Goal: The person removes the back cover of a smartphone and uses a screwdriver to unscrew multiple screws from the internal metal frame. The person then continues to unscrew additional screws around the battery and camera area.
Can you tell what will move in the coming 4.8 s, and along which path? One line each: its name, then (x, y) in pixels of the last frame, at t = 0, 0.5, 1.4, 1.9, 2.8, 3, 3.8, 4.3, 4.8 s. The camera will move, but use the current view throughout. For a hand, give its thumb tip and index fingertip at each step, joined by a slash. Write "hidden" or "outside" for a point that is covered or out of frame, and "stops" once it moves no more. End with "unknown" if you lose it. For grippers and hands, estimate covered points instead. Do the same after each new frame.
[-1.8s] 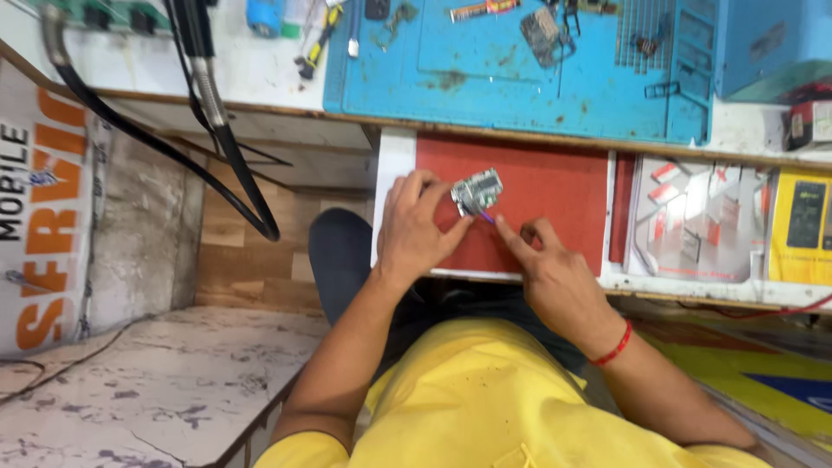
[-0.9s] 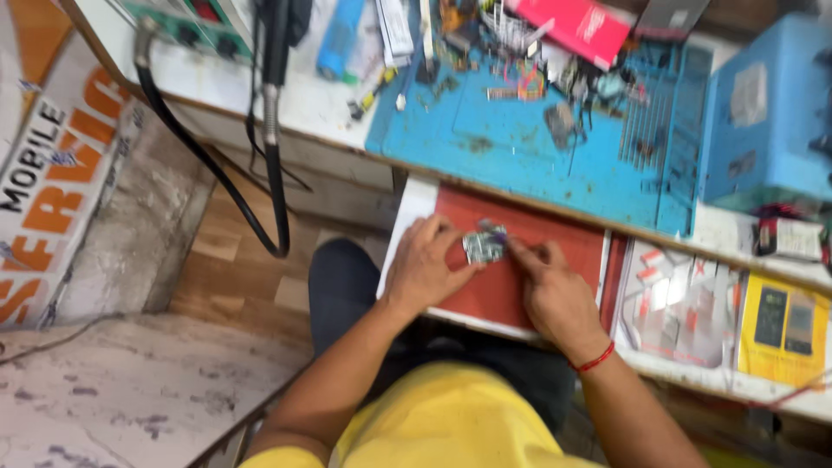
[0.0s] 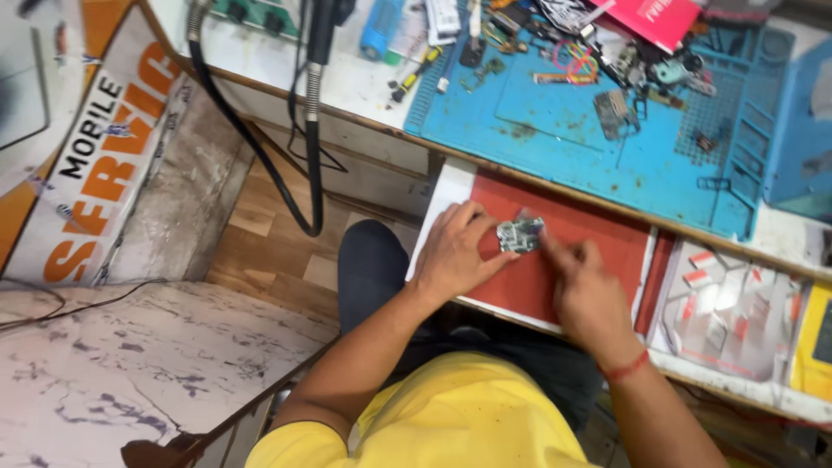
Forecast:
small green circuit board: (520, 235) (517, 233) (521, 244) (520, 241) (520, 241) (522, 240) (525, 237) (520, 241) (537, 236)
purple and teal toothbrush: (542, 238) (538, 231) (546, 250) (543, 233) (525, 259) (521, 261) (550, 236) (557, 230) (584, 236)
left hand: (512, 260)/(496, 228) (509, 254)/(497, 219) (508, 266)/(496, 236) (510, 264)/(496, 236) (509, 263)/(498, 233) (508, 261)/(498, 230) (512, 260)/(501, 229) (503, 262)/(498, 228) (519, 263)/(514, 230)
right hand: (567, 274)/(545, 233) (561, 274)/(537, 229) (568, 295)/(550, 248) (561, 280)/(543, 234) (549, 296)/(528, 257) (545, 302)/(521, 259) (572, 274)/(553, 235) (574, 281)/(563, 237) (577, 291)/(562, 239)

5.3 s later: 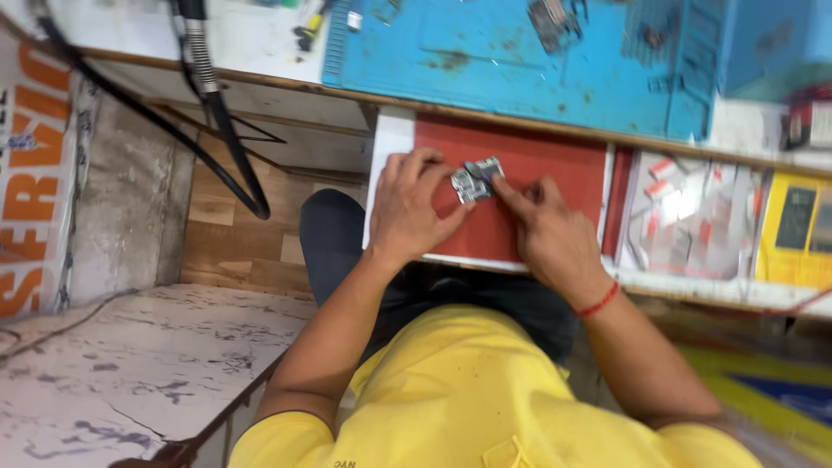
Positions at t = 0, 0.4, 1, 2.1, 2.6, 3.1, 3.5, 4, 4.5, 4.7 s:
small green circuit board: (477, 179) (474, 189) (472, 179) (438, 32) (438, 32) hidden hidden hidden hidden hidden
purple and teal toothbrush: (493, 181) (537, 192) (538, 184) (703, 176) (696, 163) stops
Samsung smartphone: hidden hidden hidden hidden hidden hidden (413, 53) (468, 159) (466, 182) (473, 181)
blue phone back cover with black inside: hidden hidden hidden hidden hidden (267, 26) (456, 107) (545, 215) (601, 219) (601, 219)
right hand: (521, 221)/(492, 184) (546, 214)/(539, 183) (552, 200)/(555, 170) (691, 205)/(717, 193) (550, 153)/(577, 104) outside (483, 74)/(481, 57) (538, 198)/(571, 147) (476, 201)/(502, 161) (483, 200)/(502, 158)

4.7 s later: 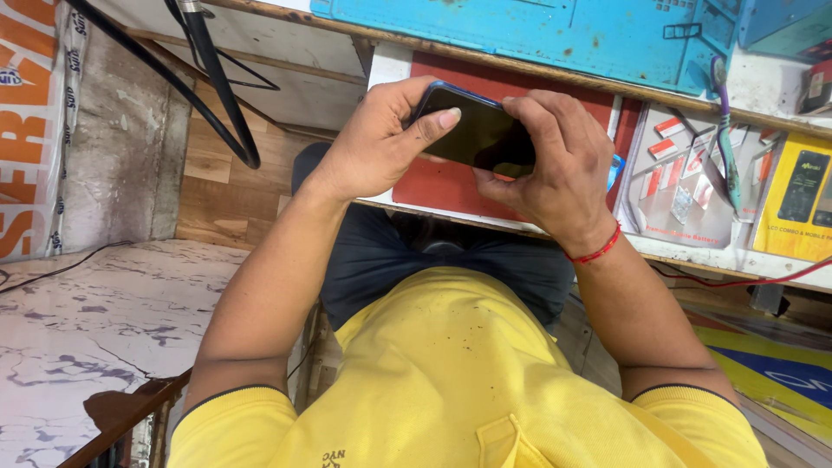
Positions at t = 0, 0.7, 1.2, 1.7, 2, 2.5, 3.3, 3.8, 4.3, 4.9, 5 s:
Samsung smartphone: (477, 130) (420, 115) (427, 120) (436, 112) (424, 119) (424, 119) (401, 111) (394, 115) (398, 115) stops
blue phone back cover with black inside: (614, 170) (614, 170) (526, 145) (542, 148) (543, 151) (533, 159) stops
left hand: (456, 116)/(464, 118) (348, 77)/(446, 77) (367, 66)/(461, 72) (371, 63)/(464, 60) (365, 72)/(453, 68) (363, 74)/(451, 75) (338, 113)/(425, 90) (329, 110)/(412, 87) (321, 111)/(415, 88) (320, 103)/(416, 83) (335, 99)/(419, 80)
right hand: (486, 155)/(511, 102) (430, 196)/(474, 114) (477, 197)/(505, 155) (530, 194)/(562, 163) (531, 187)/(569, 146) (539, 202)/(572, 135) (541, 207)/(569, 143) (528, 197)/(563, 147) stops

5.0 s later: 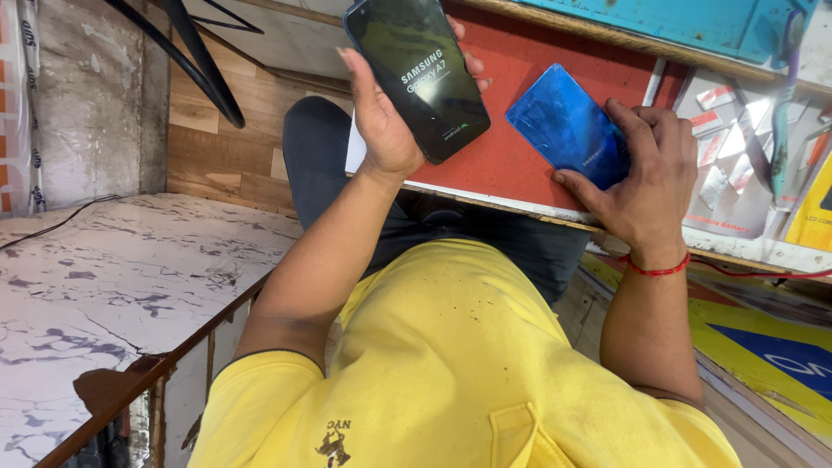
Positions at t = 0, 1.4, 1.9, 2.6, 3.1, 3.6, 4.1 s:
Samsung smartphone: (417, 75) (507, 114) (512, 118) (512, 118) (512, 118) (527, 106) (542, 158)
blue electric screwdriver tool: hidden hidden hidden hidden (467, 62) (720, 196) (680, 191)
left hand: (340, 54)/(441, 31) (466, 94)/(462, 58) (405, 22)/outside unknown

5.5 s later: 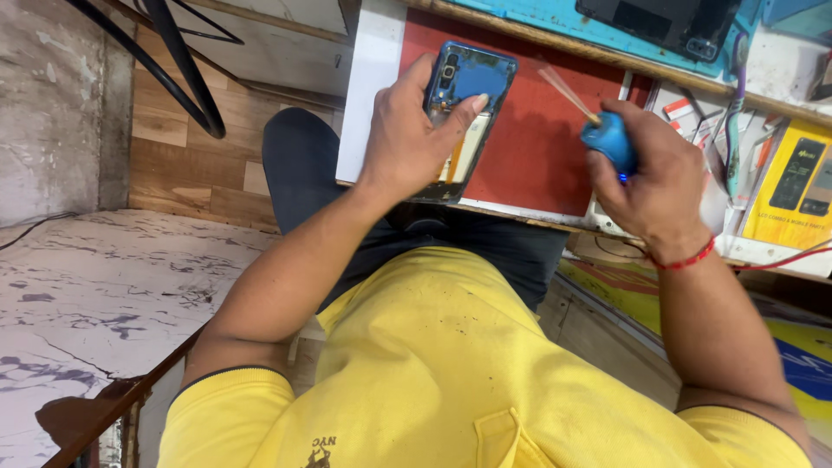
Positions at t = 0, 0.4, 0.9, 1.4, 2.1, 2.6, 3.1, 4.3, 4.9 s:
Samsung smartphone: (458, 126) (478, 119) (446, 117) (458, 126) (448, 123) (461, 137) (464, 142) (452, 149) (457, 157)
blue electric screwdriver tool: (610, 142) (563, 172) (567, 195) (502, 211) (505, 206) (528, 208) (541, 191) (592, 160) (601, 138)
left hand: (479, 99)/(461, 82) (426, 62)/(487, 32) (429, 63)/(410, 11) (468, 84)/(436, 27) (465, 86)/(426, 27) (475, 83)/(450, 51) (467, 75)/(452, 56) (458, 103)/(481, 102) (470, 119)/(472, 112)
right hand: (593, 153)/(609, 112) (535, 164)/(551, 124) (518, 192)/(535, 167) (482, 204)/(484, 145) (483, 208)/(483, 143) (500, 209)/(506, 144) (503, 203)/(534, 129) (594, 145)/(584, 111) (593, 147)/(594, 106)

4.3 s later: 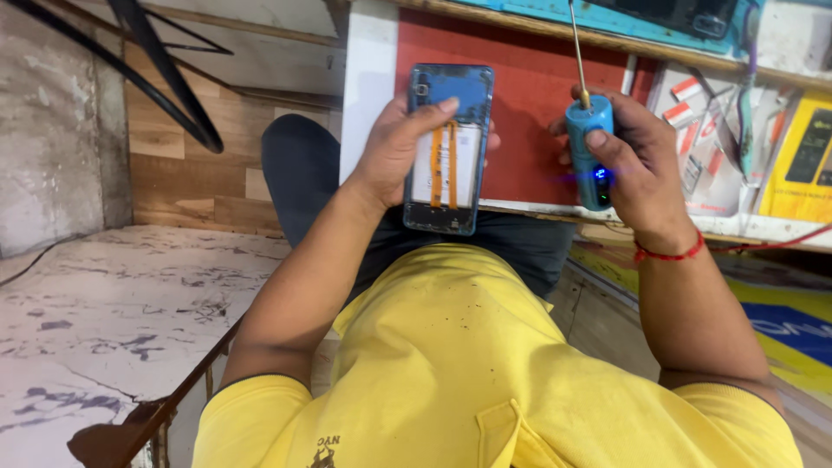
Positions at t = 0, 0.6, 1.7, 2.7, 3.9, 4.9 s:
Samsung smartphone: (447, 149) (452, 157) (453, 164) (459, 164) (461, 162) (462, 173)
blue electric screwdriver tool: (591, 149) (599, 127) (598, 154) (580, 147) (565, 153) (565, 140)
left hand: (450, 105)/(473, 100) (463, 119)/(464, 111) (471, 129)/(473, 120) (478, 132)/(476, 120) (475, 128)/(473, 114) (486, 146)/(478, 133)
right hand: (592, 134)/(579, 100) (591, 137)/(589, 96) (588, 163)/(586, 126) (567, 160)/(572, 116) (554, 166)/(559, 119) (555, 155)/(557, 113)

